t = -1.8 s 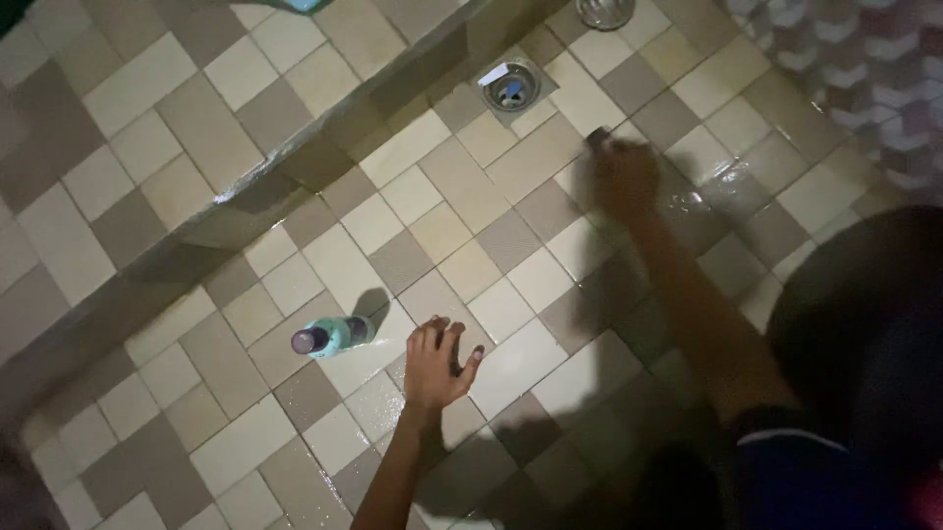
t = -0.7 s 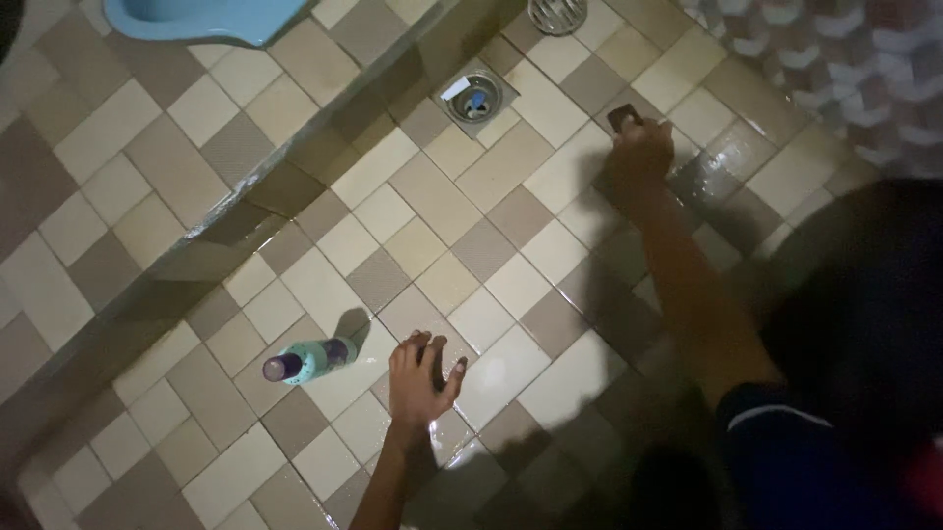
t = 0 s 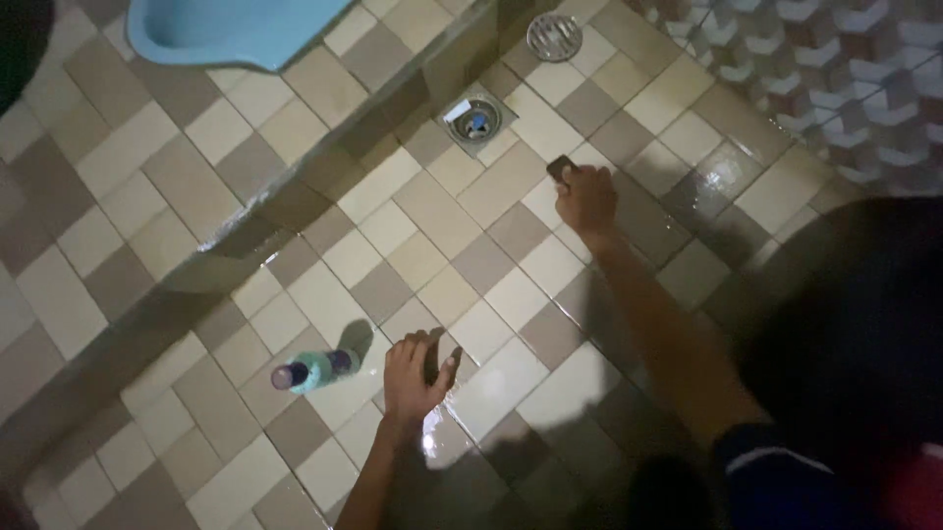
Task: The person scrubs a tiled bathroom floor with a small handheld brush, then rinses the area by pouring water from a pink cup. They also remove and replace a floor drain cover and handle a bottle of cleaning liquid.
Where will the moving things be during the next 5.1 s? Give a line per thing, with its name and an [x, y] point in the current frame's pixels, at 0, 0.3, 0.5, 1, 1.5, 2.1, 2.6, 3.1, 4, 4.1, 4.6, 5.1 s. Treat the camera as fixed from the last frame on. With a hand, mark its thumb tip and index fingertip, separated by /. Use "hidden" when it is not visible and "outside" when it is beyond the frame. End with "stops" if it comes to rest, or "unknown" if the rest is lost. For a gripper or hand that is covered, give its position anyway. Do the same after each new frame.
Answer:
small dark scrub brush: [564, 172] [555, 208] [561, 224] [571, 192] [551, 207] [546, 182] [535, 189] [532, 228] [535, 219] [537, 218] [530, 217] [575, 176]
teal cleaner bottle with purple cap: [314, 370] [314, 370] [314, 370] [314, 370] [314, 370] [314, 370] [294, 368] [332, 309] [372, 268] [369, 261] [373, 258] [421, 271]
left hand: [455, 361]/[438, 345] [464, 363]/[455, 340] [486, 356]/[474, 340] [481, 343]/[472, 339] [507, 323]/[497, 312] [365, 353]/[355, 382] [335, 348]/[297, 371] [370, 300]/[340, 310] [403, 265]/[366, 274] [406, 263]/[357, 274] [413, 281]/[398, 288] [478, 300]/[457, 296]
right hand: [562, 186]/[568, 184] [555, 223]/[561, 214] [557, 238]/[564, 230] [569, 194]/[572, 200] [553, 217]/[557, 217] [545, 200]/[547, 192] [538, 198]/[541, 200] [533, 246]/[539, 237] [535, 229]/[536, 226] [538, 225]/[539, 223] [531, 229]/[533, 220] [571, 202]/[571, 190]

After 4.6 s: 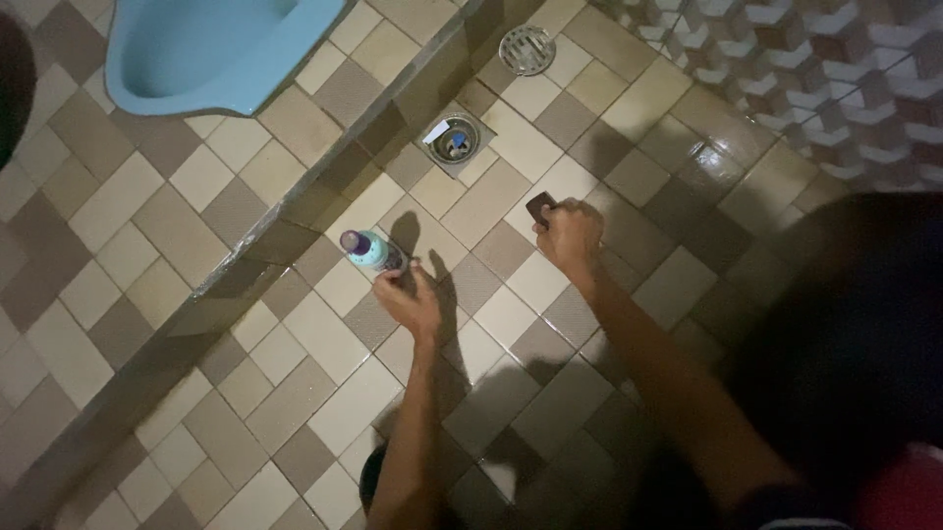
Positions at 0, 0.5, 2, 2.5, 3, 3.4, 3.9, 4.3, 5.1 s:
small dark scrub brush: [542, 209] [586, 169] [635, 99] [557, 129] [584, 117] [662, 130] [604, 111] [580, 152] [592, 71]
teal cleaner bottle with purple cap: [374, 253] [421, 270] stops
left hand: [419, 269]/[404, 275] [484, 291]/[463, 285] [490, 317]/[461, 304] [492, 314]/[465, 297] [490, 310]/[466, 301] [482, 318]/[456, 306] [470, 329]/[442, 322] [489, 330]/[465, 313] [496, 348]/[464, 345]
right hand: [542, 221]/[545, 212] [586, 194]/[586, 182] [640, 74]/[646, 83] [580, 122]/[588, 113] [608, 111]/[599, 106] [670, 130]/[670, 133] [620, 118]/[621, 110] [601, 158]/[604, 156] [602, 87]/[604, 60]

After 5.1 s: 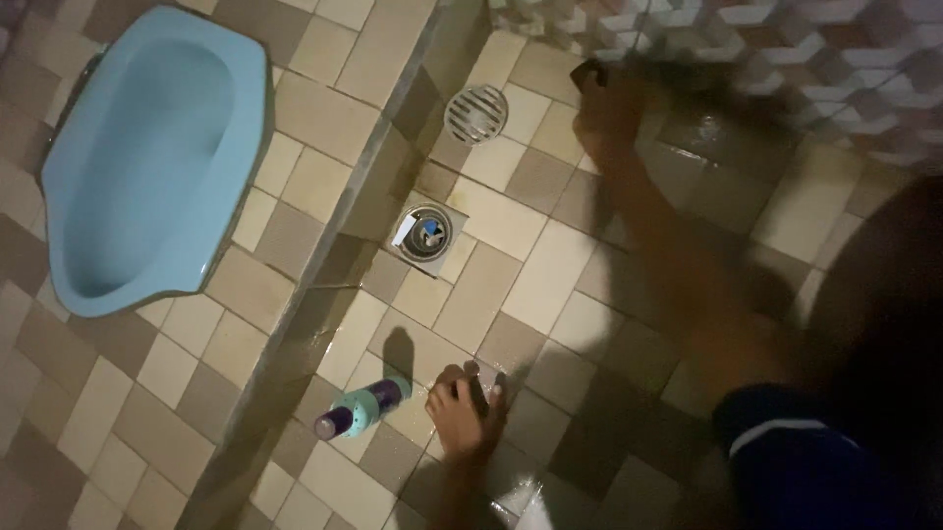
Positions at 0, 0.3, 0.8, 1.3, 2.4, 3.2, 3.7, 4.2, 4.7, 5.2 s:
small dark scrub brush: [592, 78] [579, 162] [628, 160] [628, 160] [628, 160] [630, 188] [628, 127] [525, 186] [515, 141] [551, 101]
round slotted metal drain cover: [476, 113] [476, 113] [538, 94] [524, 91] [266, 199] [346, 175] stops
left hand: [496, 385]/[466, 381] [481, 382]/[468, 369] [518, 372]/[489, 361] [523, 372]/[492, 362] [332, 237]/[313, 221] [495, 333]/[490, 311] [510, 358]/[498, 335] [497, 351]/[481, 332] [505, 359]/[487, 343] [509, 366]/[490, 341]
right hand: [589, 107]/[589, 78] [580, 184]/[579, 163] [532, 114]/[565, 71] [513, 121]/[554, 59] [329, 210]/[317, 131] [609, 216]/[625, 204] [613, 174]/[614, 161] [516, 199]/[506, 185] [512, 168]/[512, 155] [552, 137]/[555, 133]

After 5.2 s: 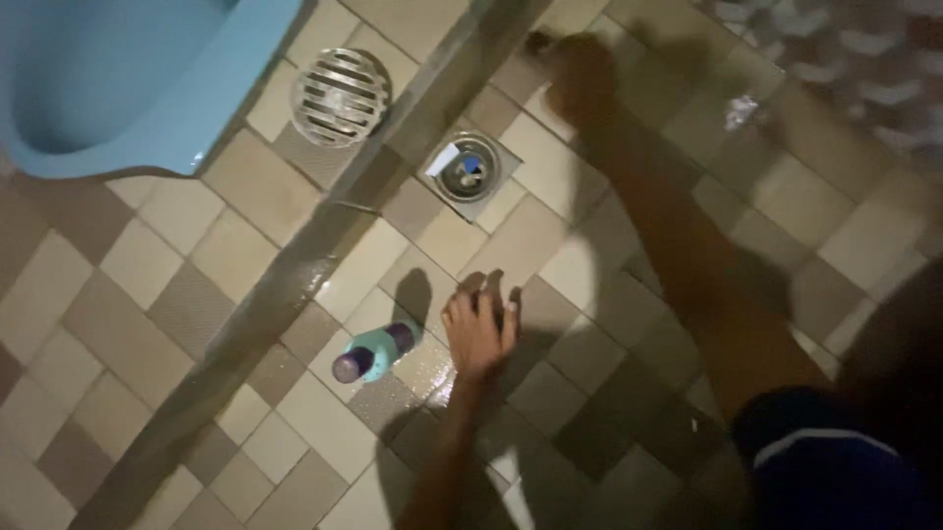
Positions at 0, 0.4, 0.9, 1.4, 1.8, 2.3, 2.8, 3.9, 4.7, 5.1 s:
small dark scrub brush: [544, 50] [615, 28] [550, 58] [630, 45] [683, 104] [591, 180] [719, 214] [774, 188] [645, 164] [613, 145]
left hand: [510, 308]/[490, 286] [519, 322]/[501, 291] [512, 308]/[492, 282] [507, 303]/[491, 272] [502, 306]/[491, 276] [488, 300]/[473, 278] [485, 300]/[471, 278] [494, 311]/[484, 278] [488, 306]/[476, 274] [479, 289]/[462, 269]
right hand: [556, 83]/[559, 79] [613, 31]/[612, 25] [558, 10]/outside [622, 35]/[614, 36] [678, 102]/[688, 111] [605, 178]/[614, 193] [717, 235]/[716, 224] [761, 177]/[760, 180] [638, 175]/[650, 189] [604, 159]/[608, 169]

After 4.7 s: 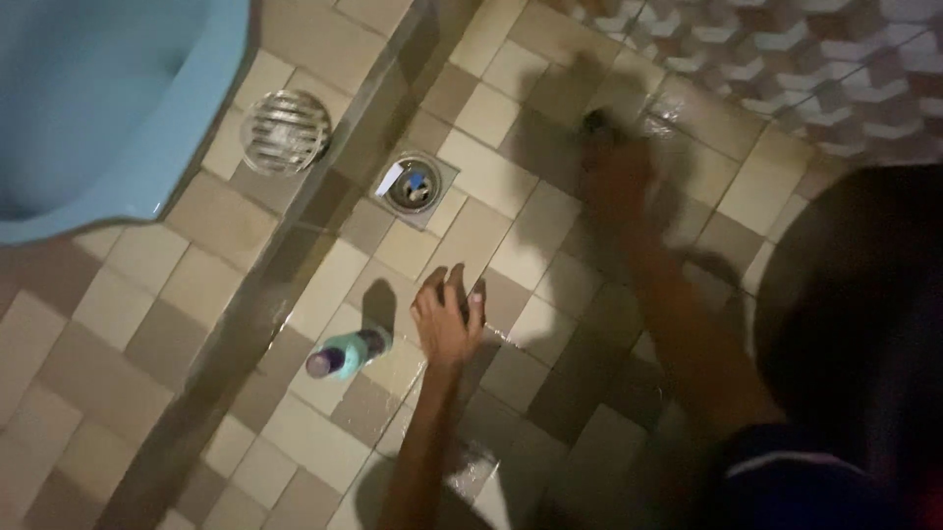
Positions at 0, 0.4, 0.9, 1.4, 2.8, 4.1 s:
small dark scrub brush: [598, 128] [546, 126] [474, 91] [401, 89] [358, 382] [225, 398]
teal cleaner bottle with purple cap: [348, 353] [348, 353] [348, 353] [348, 353] [245, 444] outside
left hand: [474, 300]/[454, 271] [461, 285]/[439, 269] [453, 295]/[438, 292] [397, 313]/[377, 325] [301, 381]/[269, 402] outside
right hand: [592, 139]/[607, 150] [556, 129]/[562, 139] [472, 113]/[479, 104] [415, 97]/[421, 94] [392, 368]/[386, 370] [274, 359]/[276, 363]

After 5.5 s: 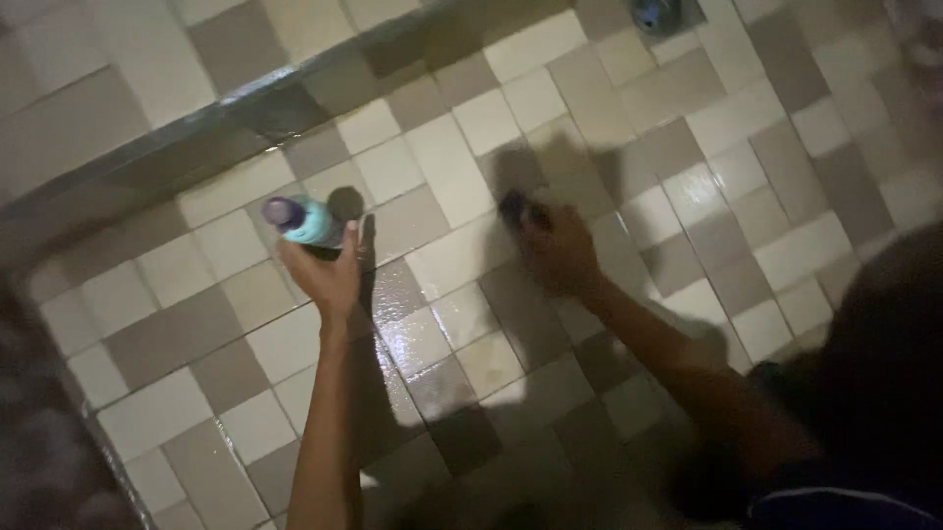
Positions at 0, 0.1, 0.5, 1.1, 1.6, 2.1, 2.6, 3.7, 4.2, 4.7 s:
small dark scrub brush: [519, 211] [556, 222] [632, 252] [675, 276] [750, 216] outside stops
teal cleaner bottle with purple cap: [309, 222] [843, 161] stops
left hand: [353, 228]/[293, 221] [362, 235]/[287, 236] [524, 261]/[519, 238] [644, 229]/[648, 211] [697, 229]/[692, 207] [911, 181]/[916, 164] outside outside outside [881, 201]/[871, 184]
right hand: [533, 207]/[535, 211] [569, 224]/[570, 214] [624, 258]/[636, 245] [649, 284]/[653, 284] [712, 241]/[735, 208] outside outside outside outside outside

